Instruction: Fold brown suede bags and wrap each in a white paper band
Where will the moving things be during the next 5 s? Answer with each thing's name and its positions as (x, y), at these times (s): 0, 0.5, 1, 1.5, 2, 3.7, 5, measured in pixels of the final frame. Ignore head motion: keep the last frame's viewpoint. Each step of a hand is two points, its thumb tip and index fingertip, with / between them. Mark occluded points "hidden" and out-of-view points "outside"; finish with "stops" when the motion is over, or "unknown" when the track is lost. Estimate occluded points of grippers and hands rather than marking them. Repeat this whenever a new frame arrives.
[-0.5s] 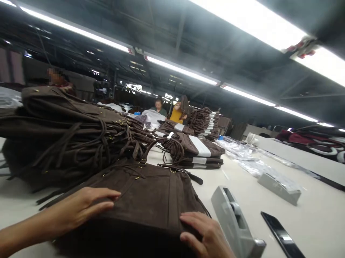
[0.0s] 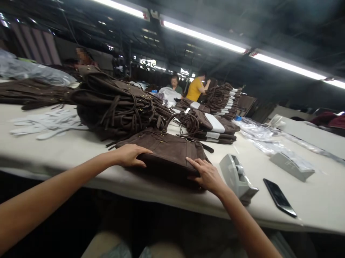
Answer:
brown suede bag: (162, 158) (163, 156) (163, 157) (157, 164) (167, 158) (165, 150) hidden
left hand: (145, 164)/(152, 152) (141, 160)/(153, 158) (131, 163)/(150, 161) unknown
right hand: (191, 176)/(187, 158) (197, 178)/(186, 166) (191, 186)/(188, 169) (197, 190)/(187, 185) (206, 184)/(196, 170) (178, 172)/(182, 162) unknown

